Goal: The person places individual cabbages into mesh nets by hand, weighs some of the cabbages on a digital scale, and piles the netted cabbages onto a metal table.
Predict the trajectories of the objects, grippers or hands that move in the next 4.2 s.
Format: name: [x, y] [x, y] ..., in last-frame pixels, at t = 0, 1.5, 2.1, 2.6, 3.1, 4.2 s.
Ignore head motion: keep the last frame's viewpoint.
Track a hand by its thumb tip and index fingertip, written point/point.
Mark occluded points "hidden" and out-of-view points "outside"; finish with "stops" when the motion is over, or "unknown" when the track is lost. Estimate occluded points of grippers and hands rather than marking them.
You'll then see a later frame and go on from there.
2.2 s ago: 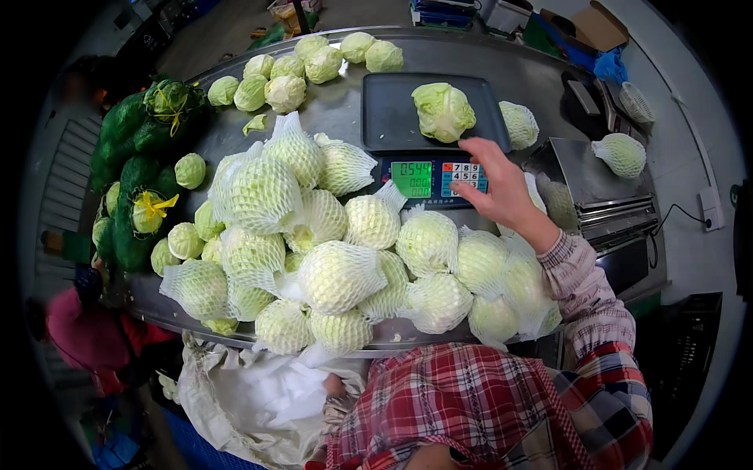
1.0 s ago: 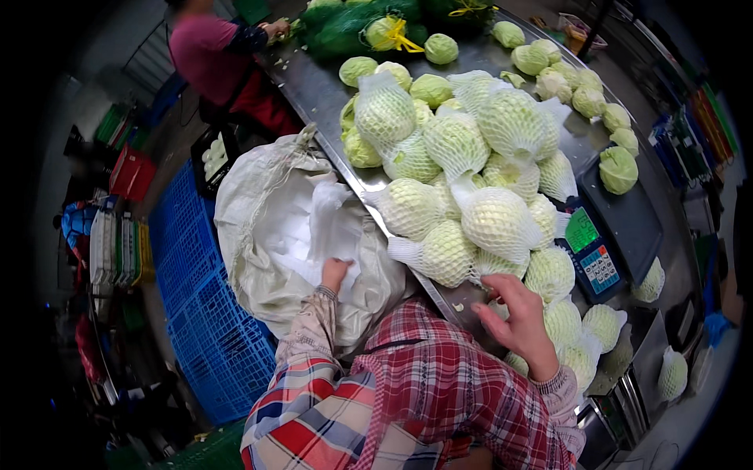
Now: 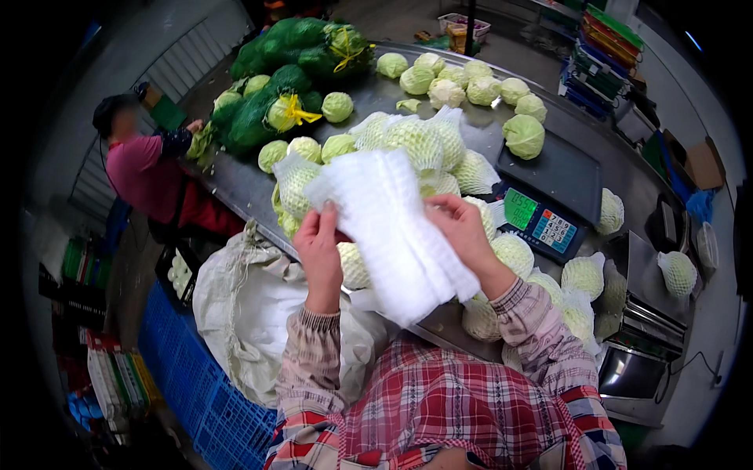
green cabbage: [524, 136] [524, 136] [524, 136] [524, 136] [524, 136] [514, 252]
white foam net: [394, 235] [413, 206] [507, 320] [574, 288] [541, 160] [517, 249]
left hand: [326, 208]/[334, 212] [428, 147]/[427, 135] [518, 237]/[518, 234] [522, 190]/[528, 200] [511, 132]/[512, 131] [484, 213]/[506, 216]
right hand: [427, 212]/[426, 205] [444, 143]/[450, 119] [537, 234]/[541, 230] [569, 232]/[555, 239] [555, 152]/[553, 149] [567, 286]/[546, 270]

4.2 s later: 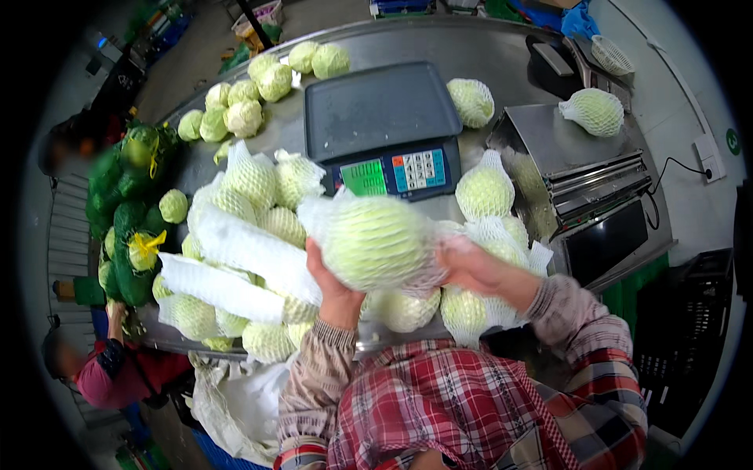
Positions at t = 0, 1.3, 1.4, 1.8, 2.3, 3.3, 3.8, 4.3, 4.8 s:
green cabbage: [374, 242] [419, 184] [430, 200] [421, 191] stops
white foam net: [372, 241] [420, 186] [430, 202] [420, 192] stops
white foam net: [256, 250] [256, 250] [256, 250] [256, 250] [268, 223] [299, 160] [358, 288] [334, 282] [371, 229]
left hand: [313, 235]/[342, 210] [419, 196]/[413, 191] [424, 224]/[413, 202] [307, 78]/[293, 96] [315, 109]/[305, 120] [291, 178]/[286, 175] [292, 220]/[289, 185] [277, 204]/[281, 181] [312, 148]/[320, 134]
right hand: [446, 250]/[417, 238] [401, 186]/[402, 175] [408, 200]/[413, 193] [363, 57]/[370, 53] [318, 65]/[334, 42] [340, 110]/[344, 110] [311, 202]/[303, 196] [307, 180]/[301, 173] [335, 141]/[331, 132]

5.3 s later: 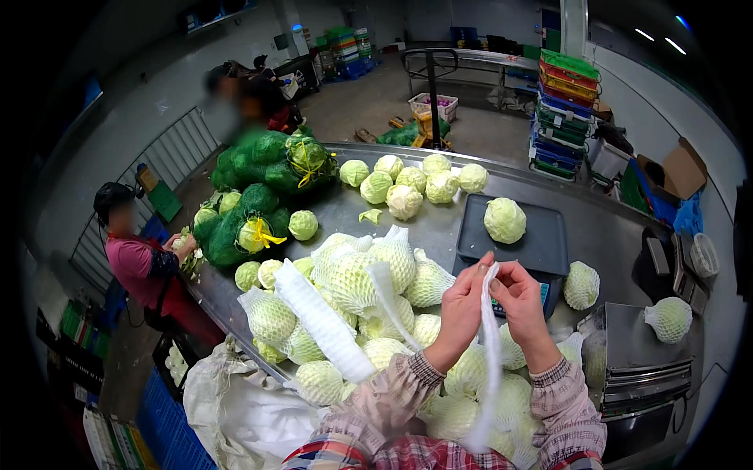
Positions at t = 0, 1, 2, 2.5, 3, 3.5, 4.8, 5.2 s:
pale green cabbage: [505, 220] [505, 220] [503, 288] [472, 324] [465, 326] [466, 324] [473, 321] [473, 321]
whitish cabbage: [404, 201] [404, 201] [404, 201] [404, 201] [404, 201] [412, 204] [530, 233] [536, 234]
pale yellow-green cabbage: hidden hidden [339, 103] [339, 103] [381, 179] [412, 231] stops
white foam net: [491, 352] [538, 234] [505, 290] [470, 328] [464, 329] [465, 329] [471, 324] [471, 324]
left hand: [480, 270]/[488, 259] [504, 213]/[510, 208] [472, 290]/[480, 288] [492, 288]/[483, 285] [403, 196]/[389, 203] [409, 195]/[398, 203] [527, 228]/[521, 221] [537, 225]/[536, 218]
right hand: [491, 279]/[490, 272] [550, 228]/[550, 226] [537, 296]/[511, 290] [478, 318]/[486, 303] [465, 326]/[471, 309] [463, 325]/[476, 312] [530, 221]/[533, 232] [534, 218]/[534, 233]

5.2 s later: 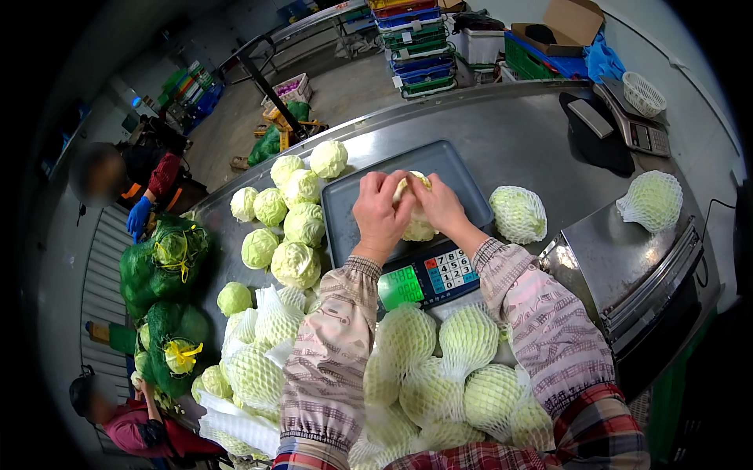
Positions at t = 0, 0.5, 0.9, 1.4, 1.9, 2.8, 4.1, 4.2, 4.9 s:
whitish cabbage: [414, 208] [390, 224] [395, 218] [393, 217] [395, 208] [385, 209] [369, 214] stops
white foam net: [330, 395] [330, 395] [330, 395] [330, 395] [330, 395] [330, 395] [330, 395] [330, 395] [340, 442]
left hand: [412, 191]/[404, 184] [402, 196]/[395, 192] [401, 180]/[392, 187] [405, 193]/[391, 196] [406, 192]/[390, 187] [360, 167]/[364, 186] [162, 244]/[172, 271] [169, 304]/[156, 311] [272, 350]/[269, 316]
right hand: [409, 177]/[423, 188] [404, 177]/[400, 191] [408, 172]/[405, 191] [404, 171]/[404, 193] [413, 168]/[411, 190] [388, 193]/[390, 173] [263, 321]/[242, 287] [305, 349]/[285, 327] [298, 374]/[282, 340]

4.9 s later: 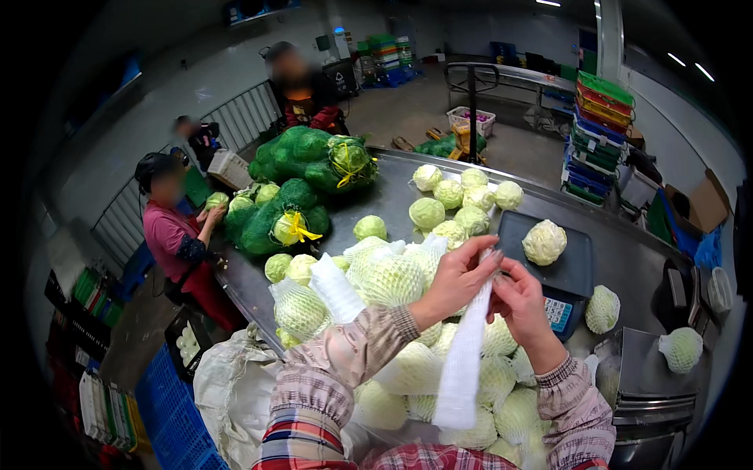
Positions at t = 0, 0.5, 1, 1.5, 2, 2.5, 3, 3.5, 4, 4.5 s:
whitish cabbage: [544, 242] [544, 242] [544, 242] [544, 242] [544, 242] [544, 242] [567, 269] [571, 335] [525, 391] [542, 372]
white foam net: [467, 347] [535, 365] [526, 365] [497, 372] [489, 318] [550, 251] [564, 281] [567, 340] [525, 392] [543, 369]
white foam net: [337, 291] [337, 291] [337, 291] [337, 291] [337, 291] [337, 291] [337, 291] [337, 291] [337, 291] [372, 314]
left hand: [495, 255]/[498, 240] [540, 279]/[543, 266] [535, 272]/[538, 272] [542, 296]/[539, 294] [479, 272]/[495, 283] [524, 234]/[523, 229] [543, 248]/[547, 246] [554, 287]/[551, 294] [488, 373]/[497, 345] [442, 345]/[447, 328]
right hand: [495, 279]/[490, 258] [551, 280]/[550, 274] [550, 283]/[558, 280] [547, 289]/[550, 291] [563, 317]/[556, 306] [575, 248]/[576, 246] [594, 261]/[565, 256] [599, 338]/[580, 331] [552, 379]/[551, 367] [470, 340]/[483, 304]

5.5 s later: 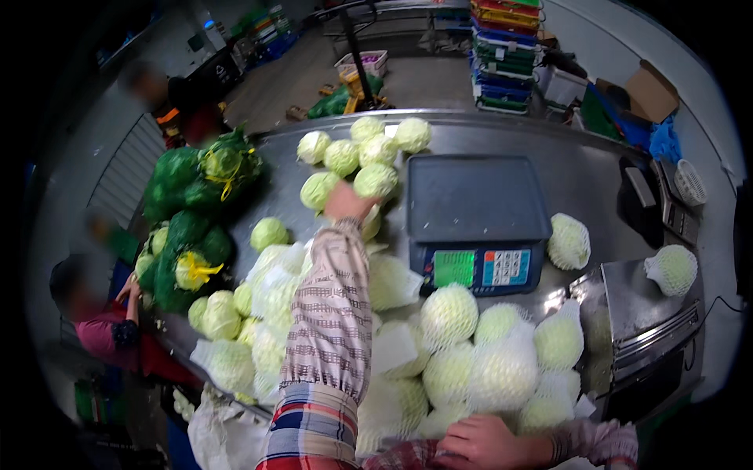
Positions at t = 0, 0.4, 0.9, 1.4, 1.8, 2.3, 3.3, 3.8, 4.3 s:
pale yellow-green cabbage: [359, 219] [346, 214] [457, 198] [471, 202] [471, 202] [471, 202] [385, 451] [422, 408] [417, 427]
white foam net: hidden hidden outside [558, 453] [547, 415] [475, 209] [379, 453] [420, 415] [415, 430]
white foam net: [394, 348] [394, 348] [394, 348] [394, 348] [394, 348] [394, 348] [394, 348] [394, 348] [349, 365]
left hand: [382, 199]/[349, 188] [358, 197]/[328, 199] [468, 229]/[492, 191] [507, 372]/[507, 378] [468, 396]/[486, 378] [437, 192]/[444, 203] [353, 428]/[390, 411] [382, 412]/[368, 391] [391, 391]/[379, 381]
right hand: [439, 458]/[442, 449] [439, 440]/[431, 426] [439, 461]/[430, 448] [541, 430]/[531, 402] [578, 390]/[563, 355] [501, 197]/[499, 191] outside/[470, 435] [438, 425]/[453, 388] [417, 350]/[424, 315]

